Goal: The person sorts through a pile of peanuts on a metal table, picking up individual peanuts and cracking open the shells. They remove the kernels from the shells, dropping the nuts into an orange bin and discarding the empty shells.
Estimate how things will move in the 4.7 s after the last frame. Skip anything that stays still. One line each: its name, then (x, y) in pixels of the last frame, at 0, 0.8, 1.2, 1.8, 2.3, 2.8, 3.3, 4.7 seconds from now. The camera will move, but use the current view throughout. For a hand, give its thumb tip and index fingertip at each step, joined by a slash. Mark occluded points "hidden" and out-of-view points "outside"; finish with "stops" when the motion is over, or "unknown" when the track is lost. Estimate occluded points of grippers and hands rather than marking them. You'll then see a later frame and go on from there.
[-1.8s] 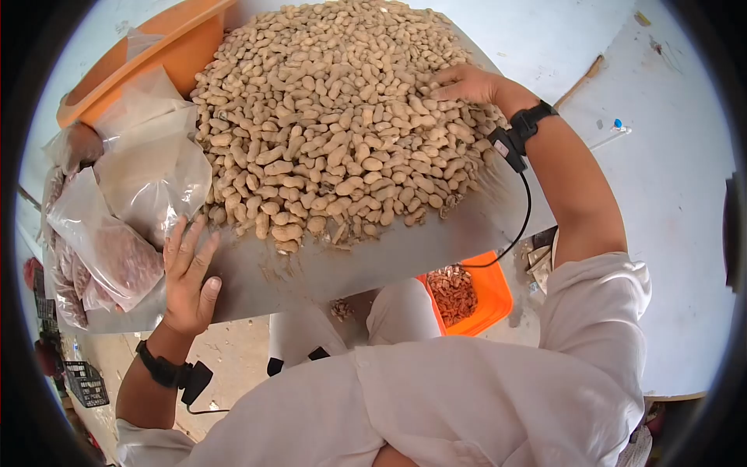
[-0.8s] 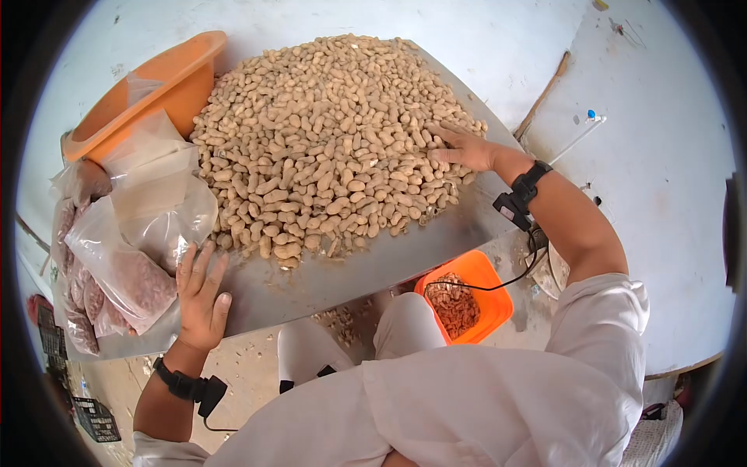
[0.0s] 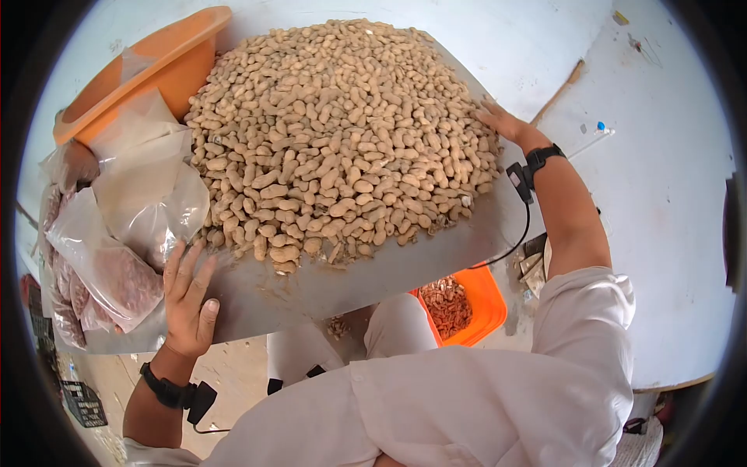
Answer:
left hand: (216, 299)/(210, 259) (210, 302)/(206, 261) (203, 307)/(194, 263) (203, 312)/(193, 273) (197, 315)/(188, 272) (195, 316)/(187, 268) (195, 314)/(188, 266) (196, 306)/(187, 262)
right hand: (474, 115)/(480, 105) (494, 149)/(495, 138) (467, 235)/(464, 222) (418, 266)/(420, 253) (431, 265)/(435, 256) (450, 236)/(474, 201) (455, 240)/(477, 222) (472, 203)/(469, 194)

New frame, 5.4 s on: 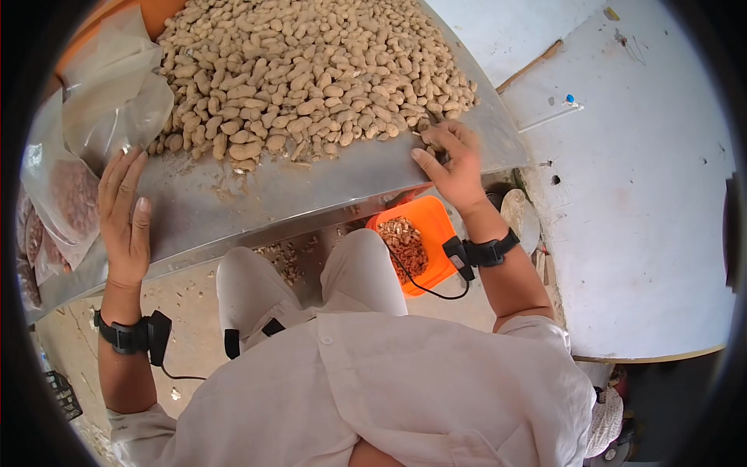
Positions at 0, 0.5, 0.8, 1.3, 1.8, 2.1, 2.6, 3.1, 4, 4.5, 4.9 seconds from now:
peanut shell scraps: (434, 146) (441, 155) (452, 168) hidden hidden hidden hidden hidden hidden hidden hidden
peanut shell scraps: hidden hidden hidden hidden hidden hidden hidden hidden (317, 63) (226, 180) (229, 186)
left hand: (146, 196)/(141, 154) (146, 195)/(142, 154) (148, 194)/(143, 153) (149, 196)/(146, 155) (143, 195)/(142, 165) (137, 196)/(138, 165) (135, 198)/(133, 167) stops
right hand: (422, 155)/(428, 136) (429, 153)/(440, 157) (438, 157)/(451, 166) (465, 225)/(472, 225) (388, 87)/(386, 77) (363, 75)/(360, 69) (363, 84)/(360, 74) (353, 86)/(349, 76) (316, 75)/(314, 71) (240, 183)/(220, 164) (242, 199)/(231, 182)

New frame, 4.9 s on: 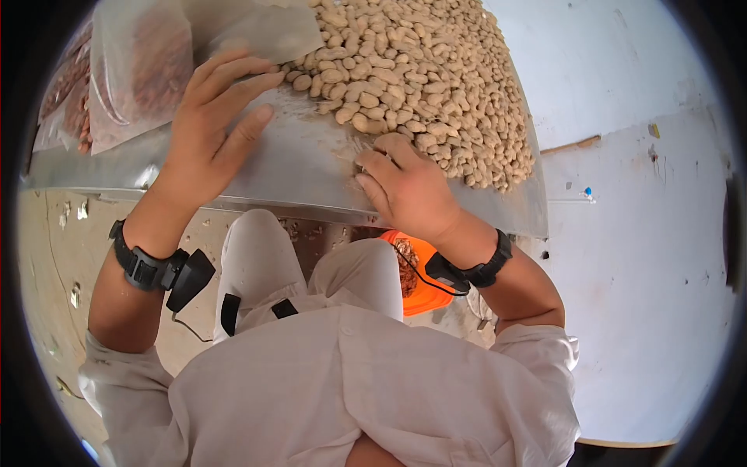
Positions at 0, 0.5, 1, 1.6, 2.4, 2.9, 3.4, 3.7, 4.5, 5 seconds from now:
peanut shell scraps: (361, 161) (452, 197) hidden hidden hidden hidden hidden hidden hidden hidden
peanut in shell: hidden hidden hidden hidden hidden hidden (461, 79) (457, 77) (451, 83) (446, 73)
left hand: (260, 112)/(271, 78) (261, 110)/(275, 79) (311, 103)/(315, 73) (463, 82)/(476, 64) (429, 111)/(443, 94) (429, 111)/(453, 86) (443, 107)/(454, 79) (447, 91)/(456, 70) (439, 93)/(440, 96) (441, 79)/(445, 90)
right hand: (368, 180)/(367, 158) (453, 212)/(457, 198) (522, 243)/(527, 236) (515, 274)/(513, 269) (516, 108)/(515, 97) (498, 88)/(497, 87) (483, 83)/(488, 84) (475, 85)/(474, 76) (466, 84)/(455, 83) (454, 75)/(445, 74)

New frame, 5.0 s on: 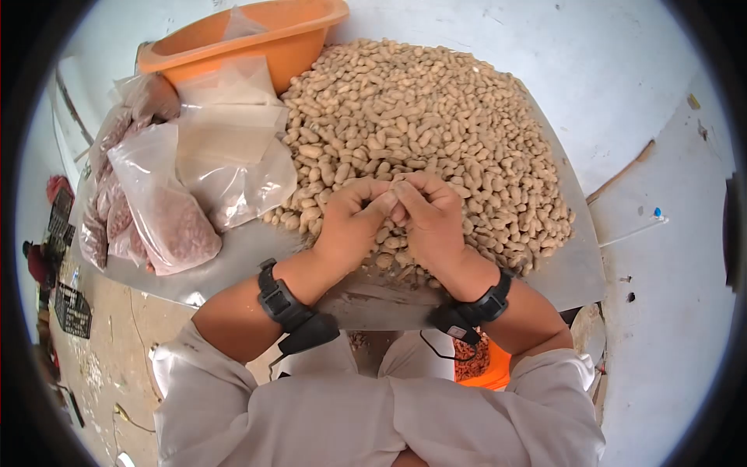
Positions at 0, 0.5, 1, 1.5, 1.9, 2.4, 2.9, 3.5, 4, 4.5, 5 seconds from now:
peanut in shell: hidden hidden hidden hidden hidden (410, 218) (410, 194) (401, 197) (399, 192) (395, 186) (398, 179)
left hand: (391, 195)/(400, 204) (378, 177)/(389, 189) (388, 186)/(402, 194) (369, 179)/(381, 171) (378, 186)/(388, 179) (394, 204)/(397, 194) (393, 203)/(402, 190) (406, 202)/(414, 182) (400, 193)/(411, 186) (388, 181)/(396, 211) (377, 177)/(398, 188)
right hand: (401, 187)/(394, 189) (405, 183)/(396, 171) (401, 185)/(393, 174) (448, 195)/(437, 196) (429, 235)/(429, 226) (422, 222)/(428, 208) (412, 201)/(403, 184) (403, 201)/(391, 195) (403, 195)/(388, 182) (402, 200)/(394, 199) (406, 189)/(394, 178)

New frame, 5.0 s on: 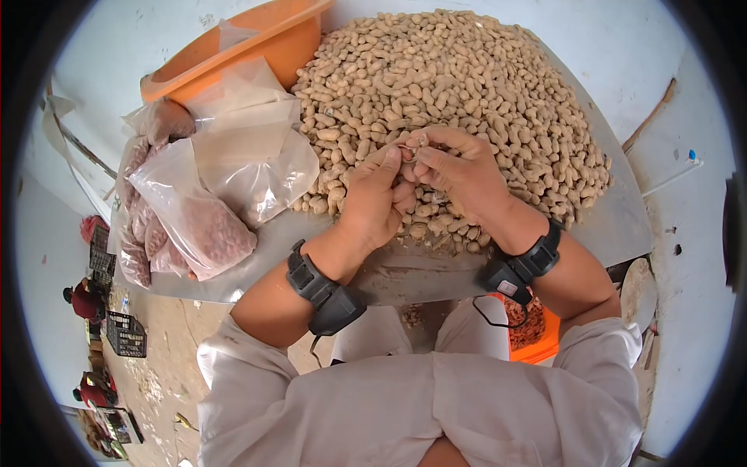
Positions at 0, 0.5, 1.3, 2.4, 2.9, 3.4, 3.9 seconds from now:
peanut in shell: hidden hidden hidden (425, 151) (420, 157) (416, 154) (411, 160)
left hand: (392, 144)/(416, 152) (390, 149)/(407, 153) (381, 143)/(398, 136) (419, 165)/(426, 147) (421, 162)/(426, 143) (409, 152)/(421, 147) (409, 149)/(420, 163)
right hand: (423, 151)/(409, 143) (433, 144)/(421, 138) (449, 166)/(457, 153) (432, 158)/(429, 149) (428, 156)/(421, 151) (421, 158)/(405, 149) (415, 165)/(403, 154)

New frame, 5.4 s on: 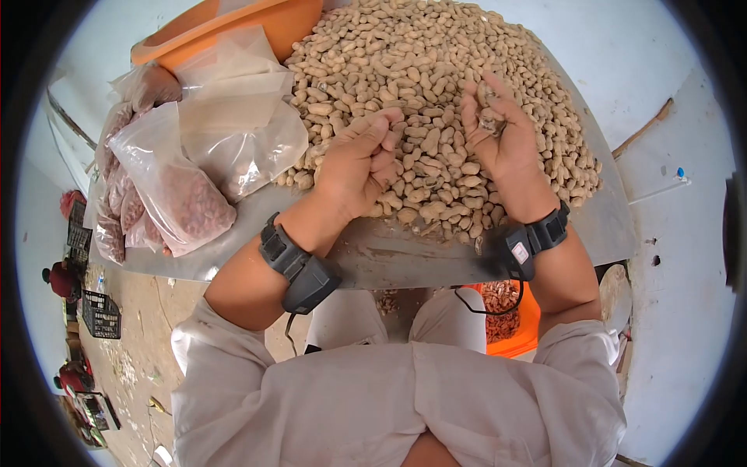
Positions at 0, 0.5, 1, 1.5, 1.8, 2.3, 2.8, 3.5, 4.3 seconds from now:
peanut in shell: hidden hidden (425, 136) (426, 140) (420, 147) (417, 132) (413, 135) (414, 122) (399, 122)
left hand: (382, 118)/(399, 114) (391, 123)/(405, 120) (416, 149)/(415, 131) (425, 156)/(428, 140) (419, 156)/(419, 147) (417, 145)/(419, 143) (414, 142)/(414, 142) (408, 136)/(416, 140) (394, 125)/(409, 138)
right hand: (491, 92)/(485, 76) (446, 136)/(438, 118) (439, 139)/(445, 129) (432, 141)/(427, 134) (427, 143)/(424, 142) (422, 133)/(418, 133) (418, 137)/(413, 142) (425, 130)/(415, 128) (410, 150)/(405, 124)

